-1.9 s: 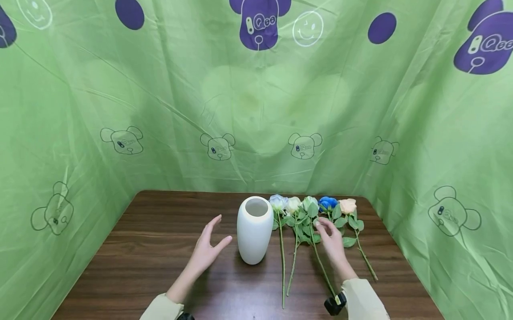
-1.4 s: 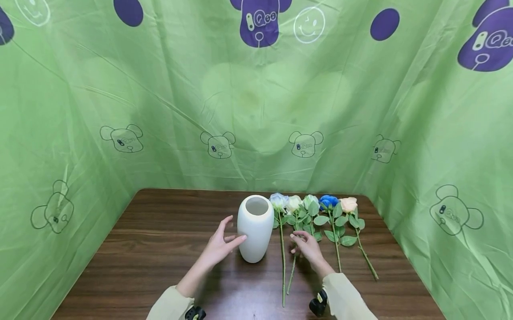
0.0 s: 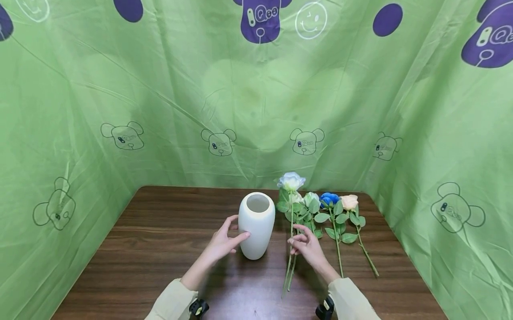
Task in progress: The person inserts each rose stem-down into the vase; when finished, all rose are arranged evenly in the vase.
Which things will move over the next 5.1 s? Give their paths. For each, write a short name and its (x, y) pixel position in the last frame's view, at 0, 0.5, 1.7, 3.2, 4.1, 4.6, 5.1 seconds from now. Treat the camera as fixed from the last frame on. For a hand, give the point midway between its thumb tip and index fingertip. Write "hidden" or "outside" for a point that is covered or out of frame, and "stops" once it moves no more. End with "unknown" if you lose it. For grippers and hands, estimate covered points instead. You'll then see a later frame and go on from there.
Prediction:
pale blue-white rose: (292, 183) (329, 159) (321, 110) (260, 129) (257, 162) (246, 176) (246, 176)
right hand: (290, 235) (305, 212) (286, 174) (260, 196) (258, 197) (257, 201) (282, 200)

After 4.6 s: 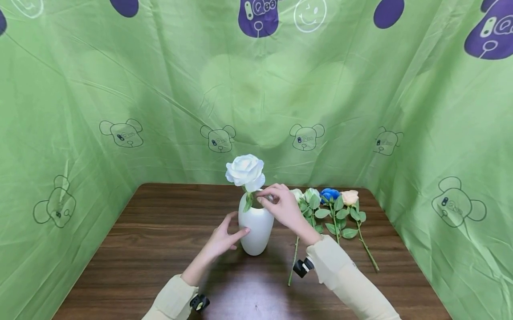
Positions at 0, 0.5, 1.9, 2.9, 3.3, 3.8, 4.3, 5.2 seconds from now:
cream rose: (297, 195) hidden (294, 198) (294, 191) (298, 184) (314, 164) (342, 140) (300, 110)
right hand: (257, 197) (281, 196) (299, 231) (296, 225) (299, 222) (308, 208) (321, 182) (285, 169)

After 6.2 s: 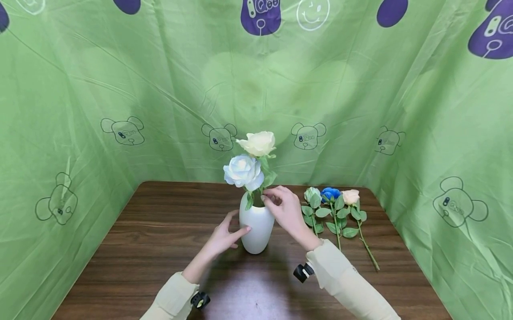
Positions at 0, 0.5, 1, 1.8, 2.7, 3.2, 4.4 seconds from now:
cream rose: (258, 144) (265, 147) (267, 155) (266, 163) stops
right hand: (261, 196) (262, 187) (261, 186) (269, 188) (306, 203) (315, 217) (309, 225)

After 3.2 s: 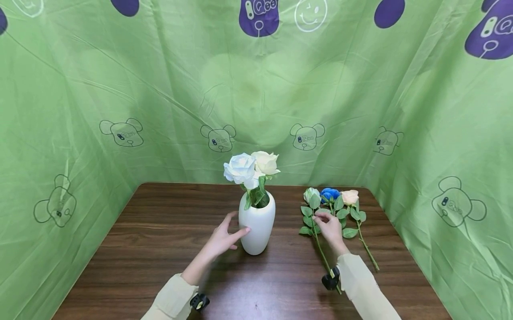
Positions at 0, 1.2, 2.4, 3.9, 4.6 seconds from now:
light green rose: (312, 196) (304, 193) (320, 144) (308, 110) (272, 148)
right hand: (314, 217) (308, 226) (312, 192) (277, 174) (264, 196)

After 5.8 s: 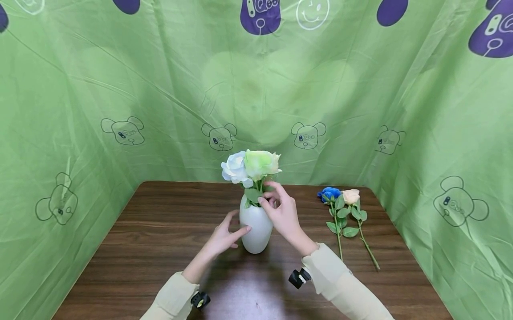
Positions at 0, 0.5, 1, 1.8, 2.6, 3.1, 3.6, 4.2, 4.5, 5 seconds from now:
deep blue rose: (329, 194) (329, 194) (329, 194) (329, 194) (329, 195) (329, 195) (327, 188) (327, 159) (337, 145) (370, 125)
right hand: (260, 192) (265, 195) (291, 190) (320, 209) (339, 228) (332, 230) (322, 225) (315, 206) (319, 196) (331, 169)

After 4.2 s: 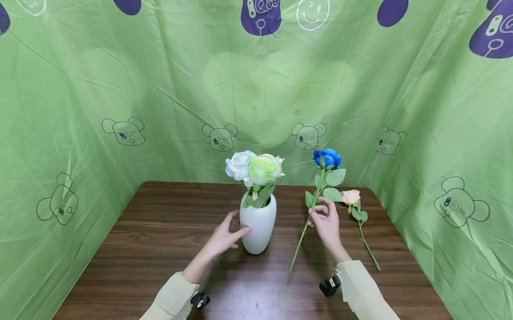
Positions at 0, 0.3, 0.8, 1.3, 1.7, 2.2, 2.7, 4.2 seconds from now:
deep blue rose: (327, 159) (338, 146) (372, 126) (390, 106) (322, 109) (293, 140) (300, 147) (285, 168)
right hand: (316, 206) (319, 197) (331, 170) (330, 154) (291, 168) (275, 193) (303, 176) (283, 188)

